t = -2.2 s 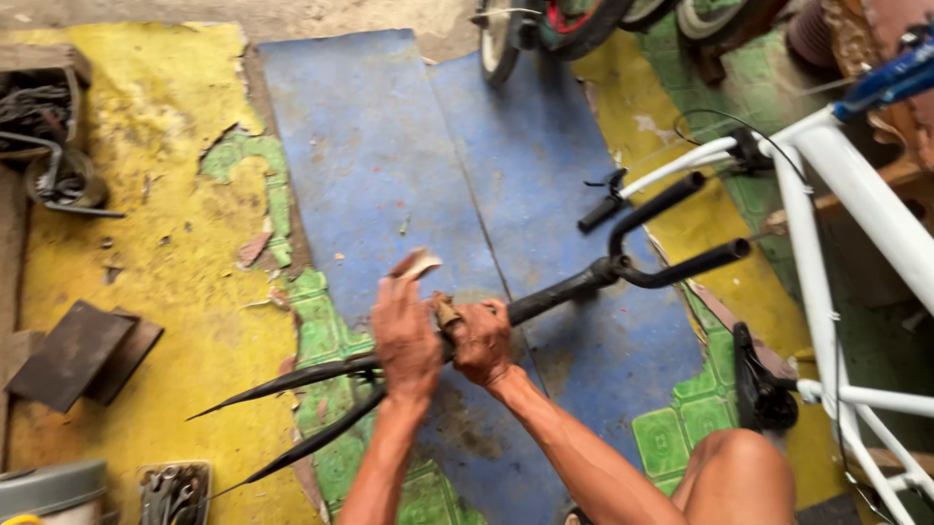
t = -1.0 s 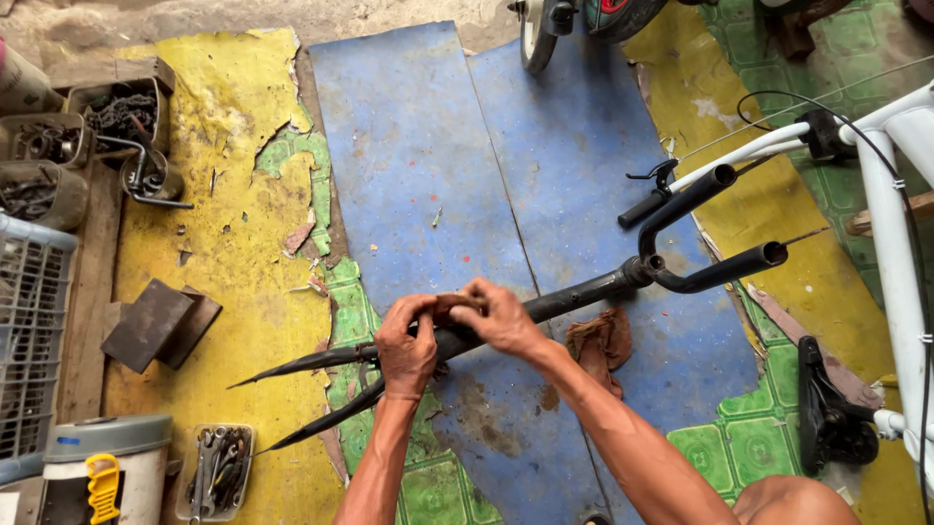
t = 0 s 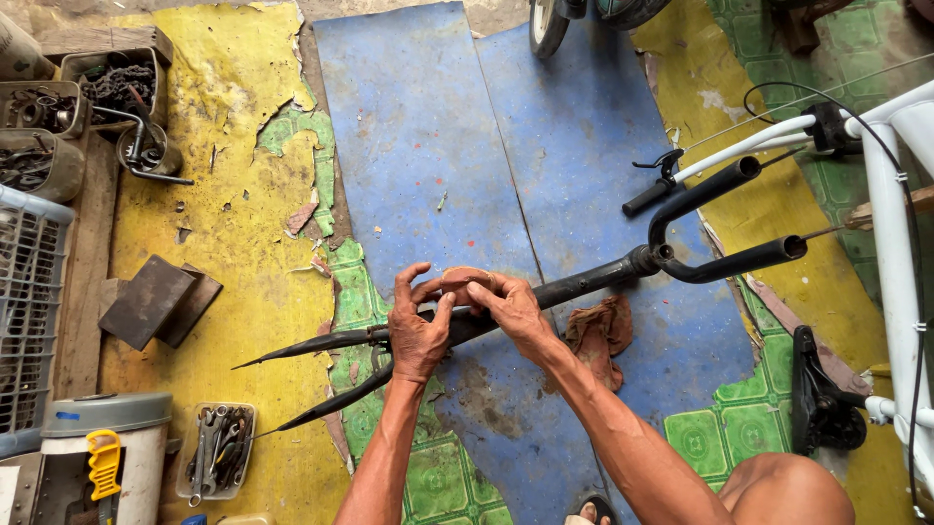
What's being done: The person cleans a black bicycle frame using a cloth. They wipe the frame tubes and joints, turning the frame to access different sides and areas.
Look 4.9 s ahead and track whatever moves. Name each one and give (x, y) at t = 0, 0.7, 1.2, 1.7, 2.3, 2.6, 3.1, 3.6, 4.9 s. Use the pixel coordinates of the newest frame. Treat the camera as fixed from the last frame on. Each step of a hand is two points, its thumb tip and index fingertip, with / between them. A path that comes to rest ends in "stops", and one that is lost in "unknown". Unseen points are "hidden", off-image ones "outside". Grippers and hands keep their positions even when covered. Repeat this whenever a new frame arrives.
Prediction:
black bicycle frame with fork: (482, 319) (472, 321) (473, 323) (466, 321) (503, 305) (503, 301) (542, 292) (521, 302) (544, 284)
folded sandpaper piece: (461, 283) (463, 283) (470, 285) (459, 281) (544, 285) (547, 282) (505, 300) (565, 279) (506, 285)
left hand: (450, 294)/(426, 266) (443, 286)/(428, 278) (437, 283)/(427, 256) (443, 284)/(438, 286) (442, 294)/(441, 295) (438, 287)/(438, 289) (442, 295)/(441, 297) (440, 292)/(439, 296) (424, 265)/(423, 269)
right hand: (472, 286)/(466, 291) (465, 304)/(463, 281) (480, 292)/(469, 285) (467, 293)/(457, 277) (543, 303)/(531, 278) (529, 307)/(517, 280) (523, 312)/(501, 293) (539, 313)/(523, 284) (495, 331)/(490, 276)

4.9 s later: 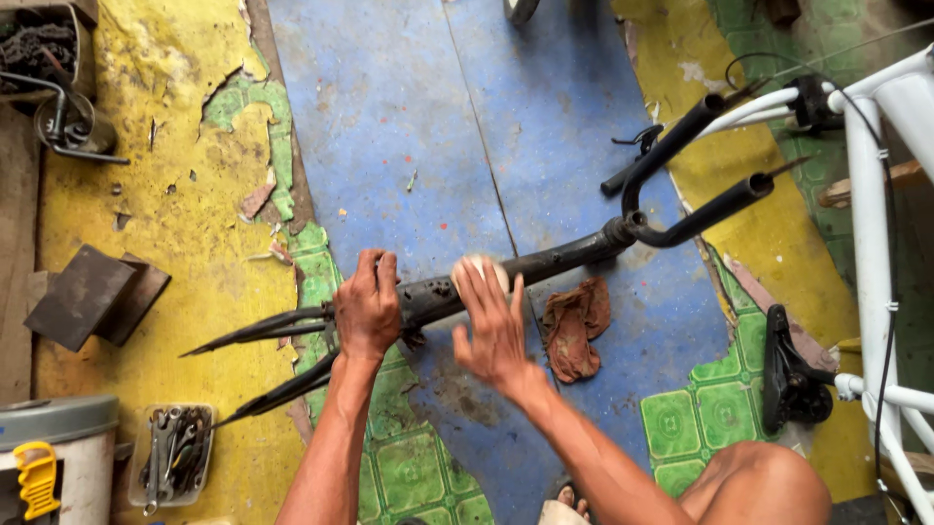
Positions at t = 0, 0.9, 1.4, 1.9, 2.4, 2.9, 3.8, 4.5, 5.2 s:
black bicycle frame with fork: (518, 271) (443, 289) (469, 291) (472, 295) (472, 297) (467, 293) (465, 294) (493, 285) (487, 290)
folded sandpaper piece: (479, 273) (461, 267) (376, 309) (357, 351) (367, 343) (351, 334) (343, 337) (412, 293) (527, 269)
left hand: (388, 253)/(387, 257) (357, 268)/(352, 258) (310, 296)/(318, 308) (314, 301)/(321, 311) (317, 299)/(322, 308) (315, 288)/(317, 299) (314, 293)/(317, 305) (357, 265)/(343, 266) (430, 290)/(405, 297)
right hand: (468, 321)/(461, 263) (465, 295)/(440, 265) (391, 343)/(372, 314) (376, 366)/(356, 349) (380, 356)/(356, 346) (355, 357)/(345, 330) (359, 357)/(338, 335) (420, 322)/(404, 298) (512, 293)/(504, 271)

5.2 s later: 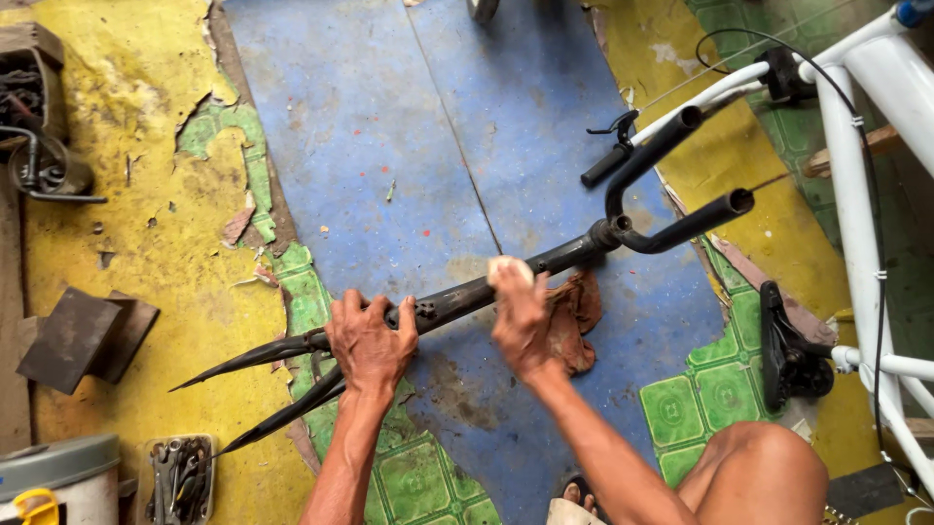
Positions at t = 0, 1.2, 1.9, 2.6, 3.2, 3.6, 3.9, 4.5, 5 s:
black bicycle frame with fork: (470, 296) (508, 289) (499, 285) (488, 271) (465, 282) (457, 288) (459, 296) (458, 311) (464, 311)
folded sandpaper piece: (508, 271) (457, 300) (458, 294) (454, 279) (504, 257) (493, 263) (508, 263) (481, 286) (501, 280)
left hand: (412, 302)/(389, 310) (413, 312)/(395, 323) (404, 300)/(392, 311) (392, 275)/(381, 281) (423, 292)/(385, 290) (394, 285)/(386, 291) (364, 281)/(366, 281) (378, 300)/(382, 316) (377, 300)/(376, 318)
right hand: (496, 296)/(485, 275) (482, 301)/(466, 295) (473, 304)/(459, 291) (474, 289)/(457, 272) (478, 281)/(463, 266) (468, 291)/(453, 278) (484, 290)/(470, 276) (482, 305)/(466, 292) (486, 306)/(470, 296)

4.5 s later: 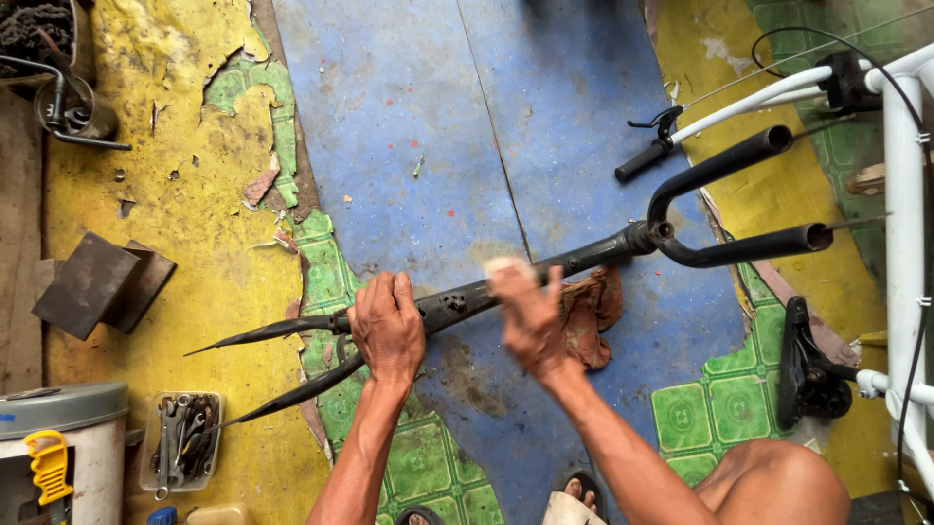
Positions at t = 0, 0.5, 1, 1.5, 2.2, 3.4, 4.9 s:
black bicycle frame with fork: (482, 295) (488, 295) (519, 282) (494, 292) (490, 292) (481, 298) (482, 288)
folded sandpaper piece: (506, 271) (528, 267) (482, 286) (539, 261) (531, 261) (498, 271) (516, 261)
right hand: (506, 291)/(491, 276) (509, 292)/(494, 280) (501, 297)/(485, 283) (518, 287)/(503, 277) (510, 287)/(496, 274) (487, 297)/(468, 288) (497, 290)/(485, 278)

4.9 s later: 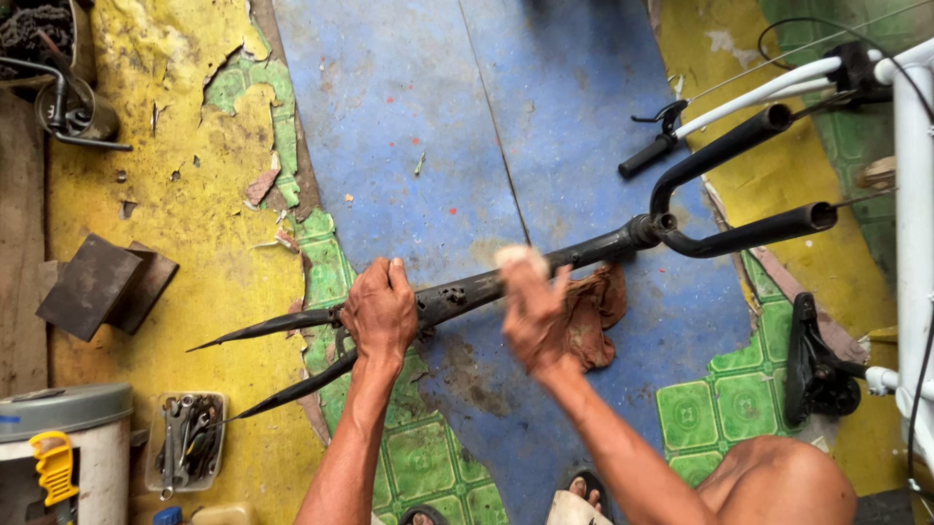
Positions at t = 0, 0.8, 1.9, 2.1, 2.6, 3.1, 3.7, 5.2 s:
black bicycle frame with fork: (485, 287) (519, 271) (473, 292) (480, 288) (472, 292) (531, 267) (480, 279) (498, 272)
folded sandpaper piece: (518, 260) (482, 278) (499, 267) (503, 259) (482, 268) (462, 272) (517, 256) (431, 296)
left hand: (395, 259)/(392, 283) (393, 257)/(391, 284) (396, 259)/(394, 282) (394, 258)/(393, 282) (387, 253)/(396, 278) (388, 248)/(397, 279) (389, 235)/(392, 266) (378, 225)/(395, 258)
right hand: (499, 289)/(487, 277) (501, 287)/(484, 272) (508, 279)/(491, 270) (500, 273)/(485, 267) (471, 283)/(455, 279) (472, 286)/(458, 279) (512, 284)/(500, 265) (449, 321)/(424, 302)

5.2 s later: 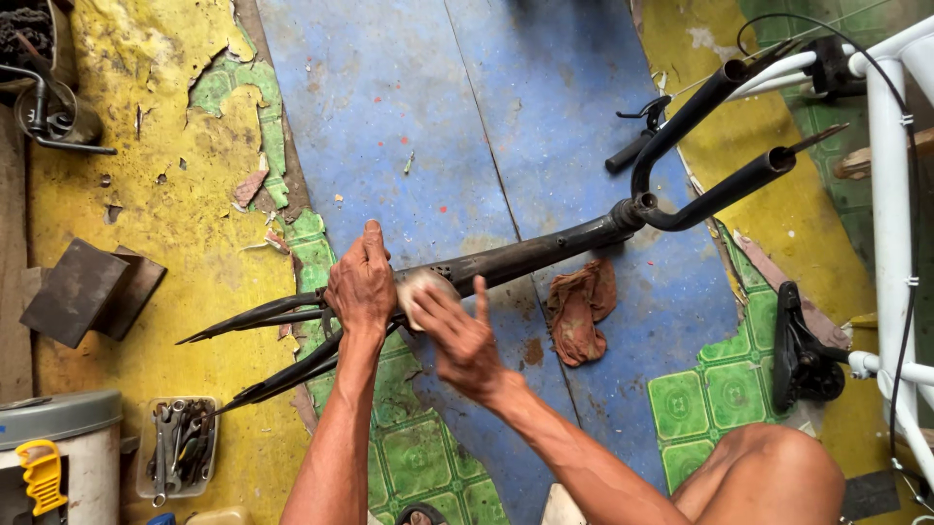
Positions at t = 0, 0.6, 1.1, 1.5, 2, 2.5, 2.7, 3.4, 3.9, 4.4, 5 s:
black bicycle frame with fork: (489, 267) (480, 274) (467, 292) (473, 302) (501, 280) (480, 274) (504, 262) (515, 257) (516, 258) (471, 272) (499, 263)
folded sandpaper piece: (423, 293) (532, 247) (491, 267) (478, 283) (469, 273) (522, 240) (472, 268) (482, 262) (484, 260) (501, 250) (464, 264)
left hand: (368, 222)/(386, 256) (396, 250)/(386, 275) (400, 267)/(392, 290) (407, 284)/(398, 304) (403, 274)/(394, 295) (395, 249)/(385, 268) (394, 249)/(385, 271) (370, 230)/(385, 262) (372, 230)/(387, 263) (376, 232)/(383, 268) (380, 232)/(382, 266)
right hand: (442, 317)/(416, 298) (507, 275)/(492, 259) (499, 285)/(485, 279) (488, 294)/(474, 290) (489, 289)/(475, 281) (500, 274)/(482, 263) (488, 280)/(473, 270) (495, 276)/(482, 262) (499, 276)/(485, 258) (496, 275)/(484, 257) (490, 278)/(476, 257)

